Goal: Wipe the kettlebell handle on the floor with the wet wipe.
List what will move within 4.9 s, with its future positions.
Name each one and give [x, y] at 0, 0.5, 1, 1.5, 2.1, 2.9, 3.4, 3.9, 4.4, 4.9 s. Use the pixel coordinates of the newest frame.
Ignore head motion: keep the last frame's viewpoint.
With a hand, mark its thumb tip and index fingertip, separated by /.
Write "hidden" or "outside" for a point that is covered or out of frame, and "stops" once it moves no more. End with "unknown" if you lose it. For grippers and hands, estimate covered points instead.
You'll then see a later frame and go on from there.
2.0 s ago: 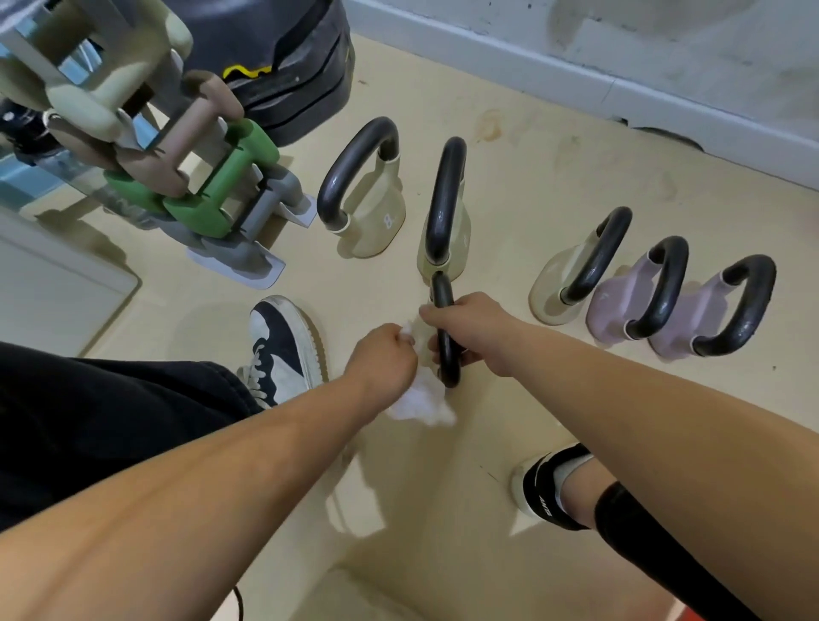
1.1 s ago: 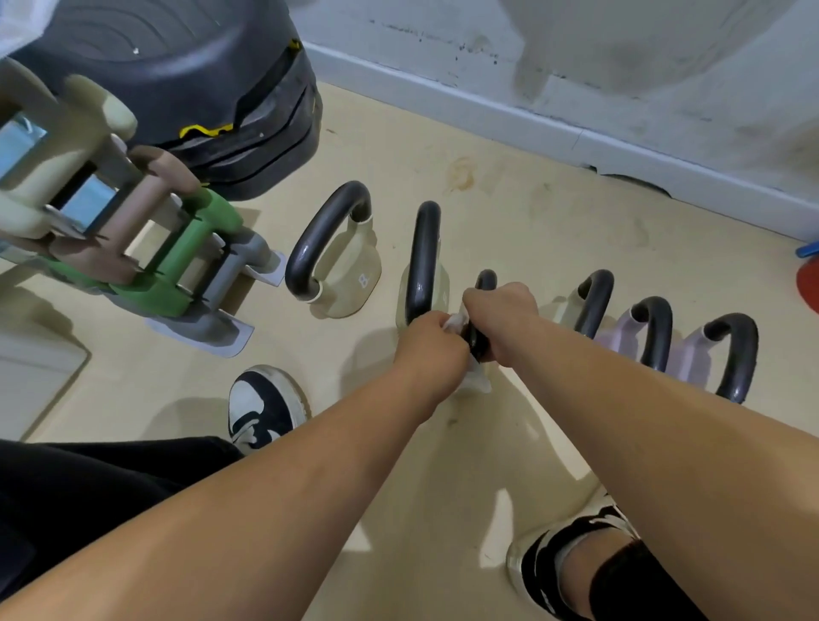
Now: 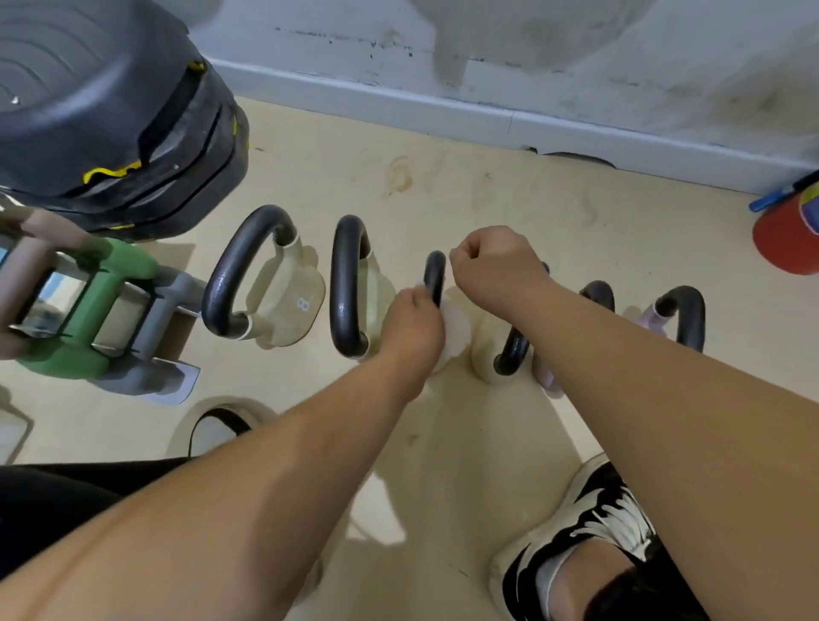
white wet wipe: [449, 333] [490, 334] [462, 345] [486, 441] [527, 426] [499, 407] [493, 430] [510, 416] [517, 351] [510, 380]
small cream kettlebell with black handle: [504, 339] [521, 334] [512, 361] [507, 432] [529, 399] [506, 400] [498, 405] [508, 402] [506, 419] [503, 434]
left hand: [424, 288]/[441, 309] [474, 318]/[486, 346] [450, 338]/[464, 370] [484, 436]/[499, 455] [499, 447]/[500, 382] [515, 468]/[511, 413] [525, 508]/[532, 441] [509, 453]/[485, 407] [521, 384]/[512, 358] [512, 374]/[501, 361]
right hand: [461, 251]/[468, 276] [520, 306]/[520, 327] [510, 332]/[518, 341] [550, 377]/[539, 397] [525, 351]/[530, 354] [508, 343]/[513, 344] [512, 345]/[512, 344] [513, 345]/[512, 347] [536, 338]/[514, 352] [540, 344]/[519, 351]

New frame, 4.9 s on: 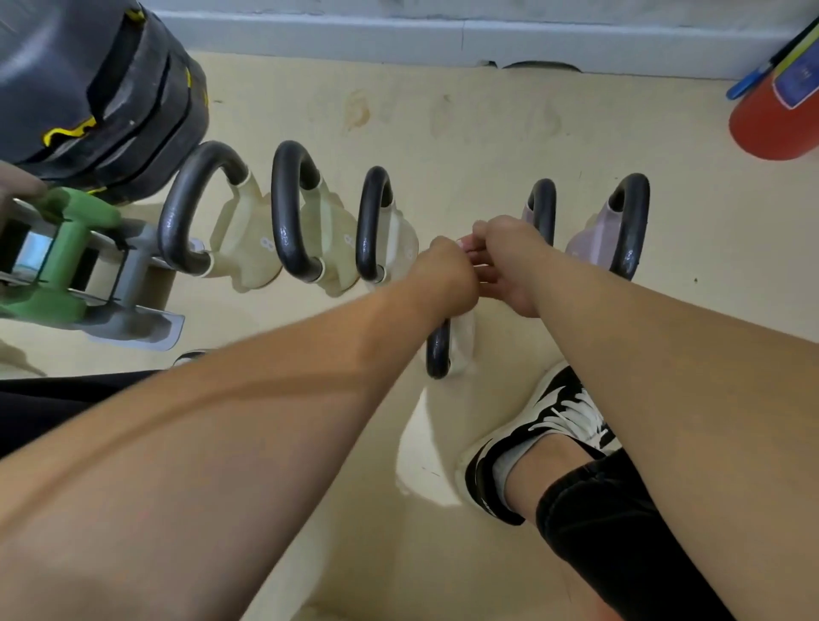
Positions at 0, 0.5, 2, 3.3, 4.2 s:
white wet wipe: [448, 280] [440, 311] [479, 260] [489, 313] [451, 256]
small cream kettlebell with black handle: [447, 333] [453, 311] [448, 341] [443, 324] [429, 320]
left hand: [455, 277]/[448, 269] [445, 370]/[427, 309] [463, 291]/[461, 283] [420, 343]/[409, 287] [413, 357]/[427, 335]
right hand: [476, 243]/[457, 252] [462, 251]/[462, 260] [486, 286]/[466, 305] [494, 271]/[500, 281] [434, 291]/[449, 264]

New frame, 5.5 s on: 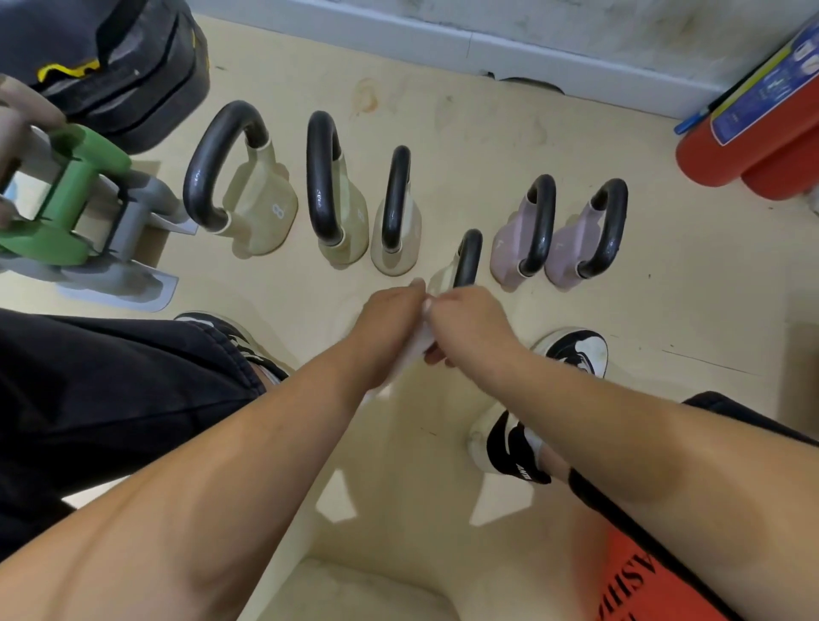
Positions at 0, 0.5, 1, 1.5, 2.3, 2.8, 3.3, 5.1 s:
white wet wipe: [418, 333] [412, 238] [472, 234] [459, 278] [473, 258] [450, 401] hidden [481, 194]
small cream kettlebell with black handle: [458, 275] [458, 275] [475, 261] [474, 263] [479, 263] [459, 288] [462, 277] [470, 196]
left hand: [426, 295]/[435, 317] [421, 255]/[431, 258] [487, 274]/[461, 238] [468, 310]/[450, 256] [478, 283]/[466, 243] [426, 365]/[442, 368] [472, 317]/[466, 316] [487, 166]/[473, 169]
right hand: [438, 323]/[422, 333] [480, 247]/[476, 268] [479, 241]/[483, 265] [490, 236]/[476, 257] [494, 245]/[478, 264] [453, 237]/[470, 263] [450, 255]/[467, 267] [562, 160]/[553, 185]

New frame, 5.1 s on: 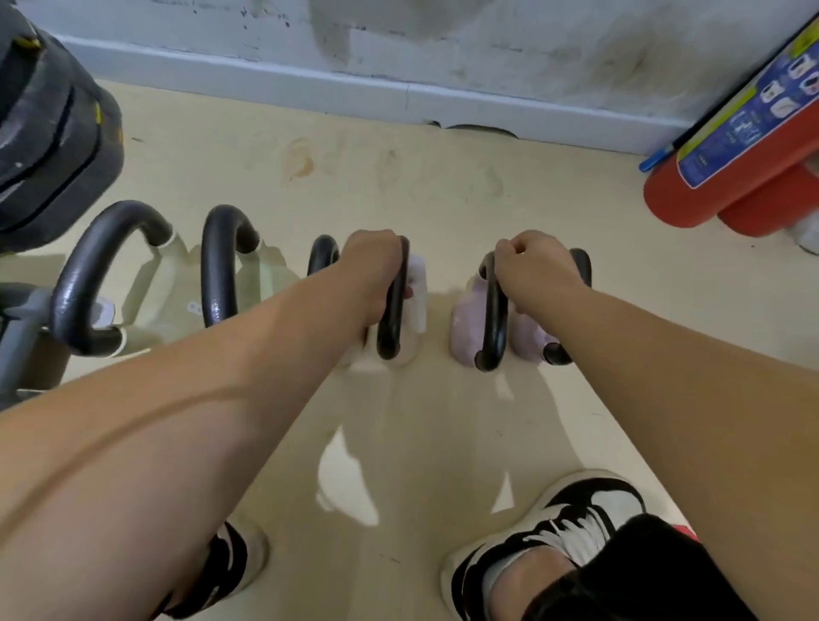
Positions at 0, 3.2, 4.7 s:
white wet wipe: [416, 292] [499, 323] [460, 382]
purple kettlebell with black handle: [481, 318] [509, 319] [462, 396]
left hand: [420, 259]/[403, 264] [491, 346]/[487, 332] [451, 420]/[447, 346]
right hand: [508, 243]/[502, 269] [525, 287]/[526, 300] [493, 355]/[480, 365]

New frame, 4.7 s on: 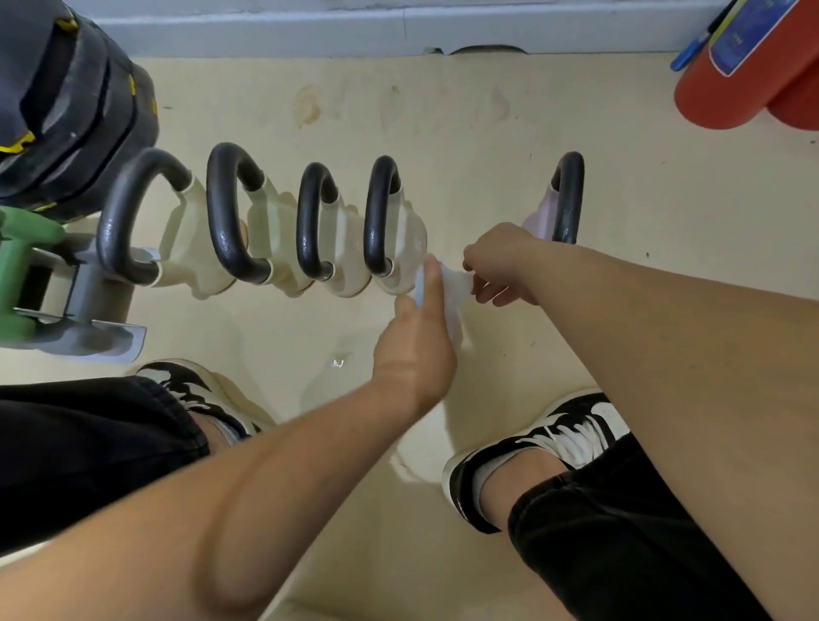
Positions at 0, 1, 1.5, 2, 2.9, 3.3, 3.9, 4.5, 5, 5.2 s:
white wet wipe: [444, 289] [416, 307] [399, 343] [401, 316] [402, 334] [399, 287] [372, 329] [362, 302] [406, 342] [400, 337]
purple kettlebell with black handle: [450, 307] [415, 331] [414, 319] [417, 325] [408, 316] [413, 341] [372, 323] [371, 329] [407, 367] [410, 369]
left hand: [437, 326]/[429, 255] [365, 365]/[386, 342] [356, 397]/[371, 368] [345, 389]/[364, 358] [335, 392]/[355, 376] [364, 383]/[382, 365] [358, 407]/[380, 384] [341, 384]/[353, 355] [366, 402]/[379, 379] [377, 386]/[387, 374]
right hand: [478, 264]/[469, 278] [416, 289]/[421, 307] [392, 375]/[431, 320] [405, 303]/[437, 291] [397, 342]/[449, 295] [416, 282]/[442, 265] [386, 348]/[402, 306] [364, 306]/[371, 309] [408, 332]/[419, 333] [395, 307]/[404, 305]

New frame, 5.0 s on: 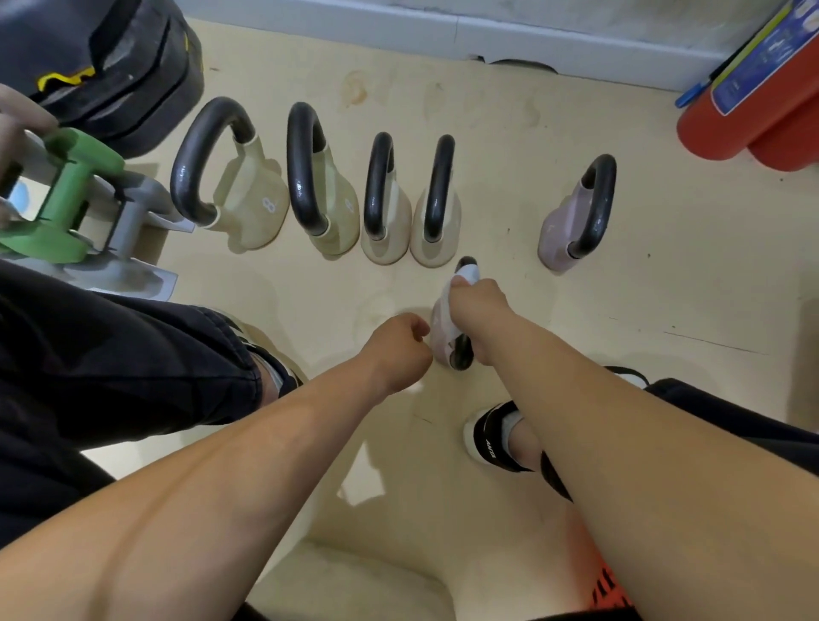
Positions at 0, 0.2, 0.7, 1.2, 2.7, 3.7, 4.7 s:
white wet wipe: [456, 297] [448, 295] [451, 261] [456, 341] [453, 297] hidden hidden
purple kettlebell with black handle: [454, 320] [454, 323] [450, 326] [450, 310] [463, 297] [487, 268] [493, 195]
left hand: [419, 346]/[426, 330] [430, 332]/[435, 325] [411, 355]/[420, 337] [421, 368]/[431, 356] [476, 315]/[468, 296] [507, 295]/[497, 265] [508, 233]/[499, 231]
right hand: [463, 286]/[464, 292] [451, 264]/[452, 268] [450, 285]/[466, 249] [476, 345]/[479, 332] [503, 279]/[490, 298] [477, 234]/[491, 243] [491, 169]/[495, 192]

